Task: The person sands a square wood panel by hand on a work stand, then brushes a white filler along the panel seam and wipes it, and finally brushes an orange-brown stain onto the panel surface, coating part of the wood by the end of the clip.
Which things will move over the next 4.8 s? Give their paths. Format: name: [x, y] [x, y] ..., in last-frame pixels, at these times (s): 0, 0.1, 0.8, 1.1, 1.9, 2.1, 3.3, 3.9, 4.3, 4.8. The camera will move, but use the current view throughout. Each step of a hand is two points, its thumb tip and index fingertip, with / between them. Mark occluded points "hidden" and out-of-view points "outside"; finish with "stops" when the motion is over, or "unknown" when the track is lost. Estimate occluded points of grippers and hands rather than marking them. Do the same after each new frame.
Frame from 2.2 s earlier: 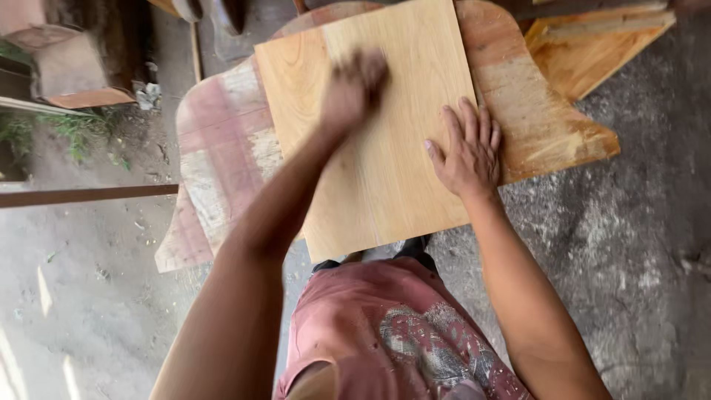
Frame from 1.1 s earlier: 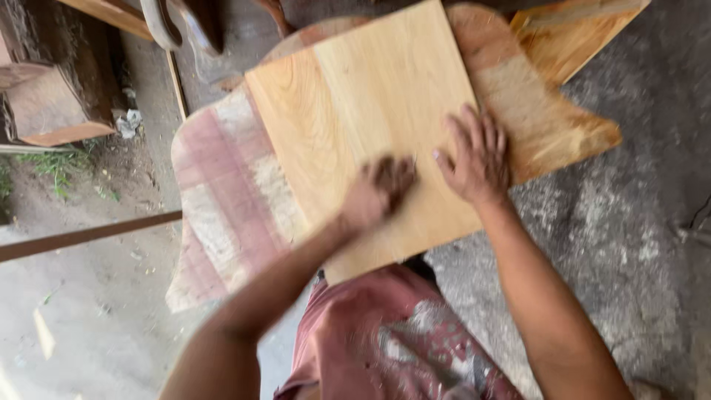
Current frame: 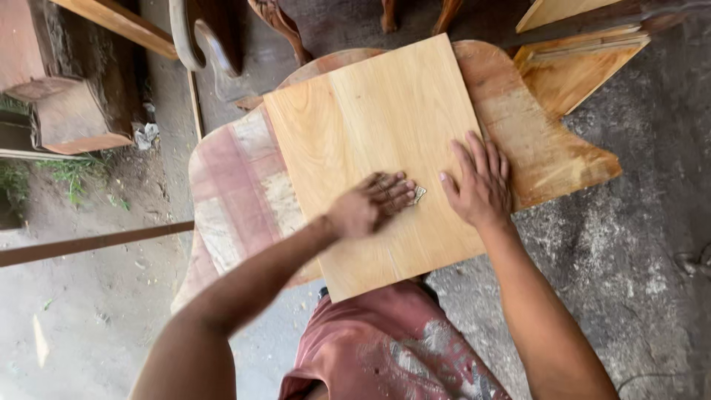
folded reddish sandpaper: [409, 194] [358, 126] [364, 195] [360, 137] [392, 81] [425, 141] [446, 228] [377, 217] [435, 249] [440, 220]
left hand: [369, 146]/[383, 123] [358, 146]/[372, 128] [351, 197]/[356, 172] [354, 172]/[354, 146] [387, 114]/[391, 83] [410, 153]/[434, 134] [424, 249]/[439, 227] [385, 231]/[379, 228] [426, 251]/[424, 246] [312, 201]/[272, 202]
right hand: [443, 176]/[455, 140] [444, 177]/[455, 142] [443, 177]/[454, 143] [444, 177]/[455, 144] [467, 171]/[477, 153] [468, 172]/[480, 150] [496, 167]/[513, 145] [466, 178]/[456, 163] [456, 257]/[431, 252] [442, 227]/[425, 219]

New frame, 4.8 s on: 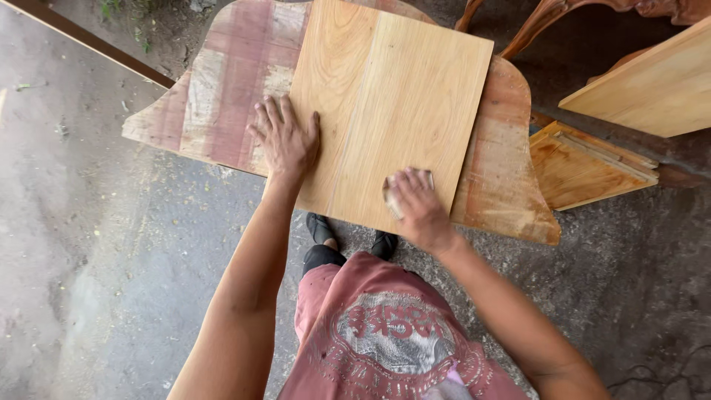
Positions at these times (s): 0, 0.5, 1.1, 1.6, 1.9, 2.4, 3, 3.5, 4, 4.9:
folded reddish sandpaper: [404, 189] [384, 179] [424, 101] [428, 38] [394, 42] [411, 171] [393, 243] [453, 176] [469, 153] [422, 102]
right hand: [403, 197]/[393, 180] [378, 177]/[370, 153] [407, 115]/[397, 101] [409, 59]/[416, 35] [379, 70]/[381, 45] [397, 180]/[398, 157] [382, 244]/[387, 222] [424, 188]/[443, 167] [446, 155]/[460, 141] [405, 106]/[399, 95]

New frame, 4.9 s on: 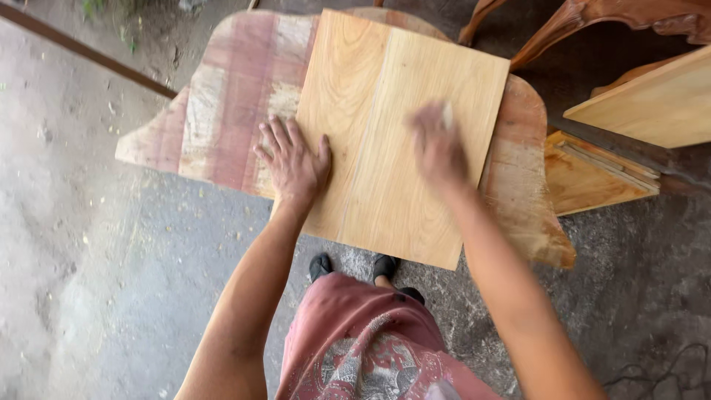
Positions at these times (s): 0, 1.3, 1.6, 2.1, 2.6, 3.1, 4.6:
folded reddish sandpaper: [437, 117] [399, 66] [357, 150] [381, 34] [308, 69] [320, 23] [354, 212]
right hand: [419, 121]/[412, 109] [392, 96]/[380, 91] [363, 152]/[343, 148] [368, 55]/[364, 36] [324, 48]/[313, 26] [306, 39]/[300, 17] [382, 166]/[367, 151]

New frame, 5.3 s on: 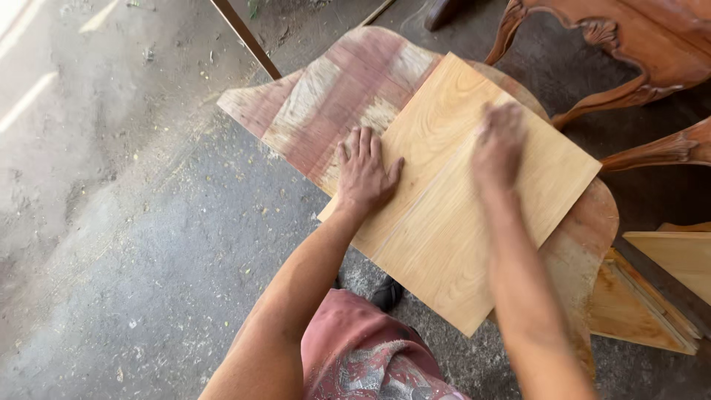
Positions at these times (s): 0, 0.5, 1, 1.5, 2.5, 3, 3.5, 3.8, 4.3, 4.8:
square wood panel with pale seam: [459, 191] [459, 191] [459, 191] [459, 191] [459, 191] [459, 191] [459, 191] [459, 191] [458, 188] [483, 149]
folded reddish sandpaper: [500, 118] [443, 161] [429, 177] [505, 140] [442, 156] [400, 226] [458, 252] [549, 227] [537, 395] outside
left hand: [398, 159]/[372, 135] [399, 155]/[373, 133] [399, 151]/[373, 132] [400, 152]/[375, 131] [399, 156]/[373, 136] [395, 157]/[373, 137] [394, 159]/[372, 136] [392, 158]/[371, 138] [375, 251]/[411, 222] [402, 131]/[363, 120]
right hand: [478, 134]/[482, 113] [461, 163]/[455, 143] [439, 177]/[429, 159] [481, 158]/[477, 143] [437, 171]/[431, 156] [440, 174]/[444, 151] [477, 238]/[468, 221] [544, 229]/[559, 214] [519, 398]/[532, 375] outside/[518, 398]

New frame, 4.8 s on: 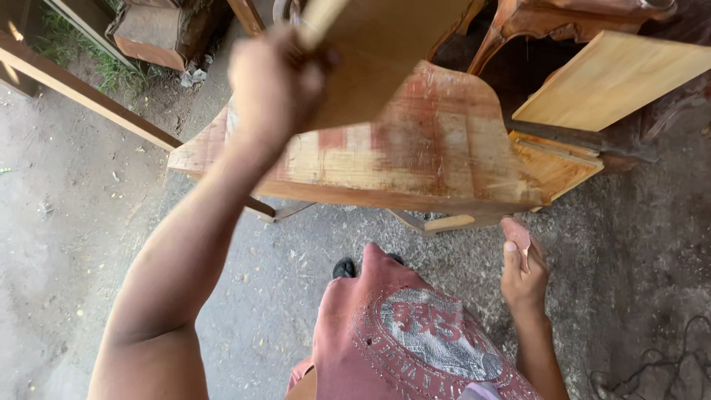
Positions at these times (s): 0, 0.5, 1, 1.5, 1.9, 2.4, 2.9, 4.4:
square wood panel with pale seam: [378, 50] [353, 151] [358, 150] [352, 143] [356, 147] [368, 155] [358, 151] [338, 165]
folded reddish sandpaper: [517, 236] [508, 238] [470, 221] [443, 224] [451, 230] [449, 240] [469, 255] [550, 226]
left hand: [326, 57]/[297, 67] [305, 198]/[309, 199] [318, 222]/[304, 217] [319, 233]/[318, 235] [327, 231]/[322, 224] [345, 242]/[338, 243] [341, 229]/[301, 212] [470, 197]/[464, 176]
right hand: [512, 242]/[510, 224] [502, 246]/[500, 234] [455, 228]/[451, 210] [429, 231]/[430, 206] [437, 236]/[435, 216] [443, 246]/[443, 227] [474, 261]/[479, 266] [580, 226]/[584, 220]

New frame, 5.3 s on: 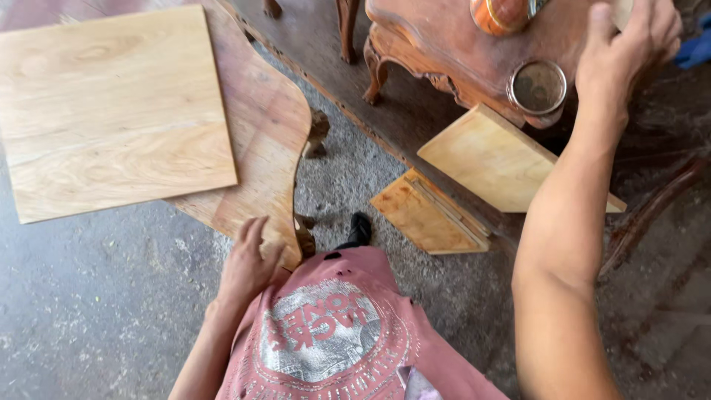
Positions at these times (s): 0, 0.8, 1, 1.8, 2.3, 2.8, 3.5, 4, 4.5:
square wood panel with pale seam: [111, 111] [111, 111] [111, 111] [111, 111] [111, 111] [111, 111] [111, 111] [111, 111] [139, 127]
folded reddish sandpaper: [622, 13] hidden hidden hidden hidden [588, 23] hidden hidden hidden
yellowish wood panel: [505, 164] [510, 167] [512, 170] [526, 227] [523, 245] [542, 157] [490, 164] [431, 183] [431, 183]
left hand: [282, 244]/[265, 216] [294, 254]/[280, 225] [288, 259]/[274, 232] [300, 238]/[287, 210] [319, 231]/[311, 203] [298, 240]/[285, 214] [235, 234]/[208, 212] [154, 208]/[134, 172] [164, 212]/[163, 179]
right hand: [618, 9]/outside [518, 171]/[543, 159] [522, 176]/[542, 172] [532, 236]/[547, 232] [548, 269]/[564, 275] [567, 146]/[580, 148] [524, 147]/[546, 141] [460, 197]/[494, 179] [324, 251]/[337, 222]

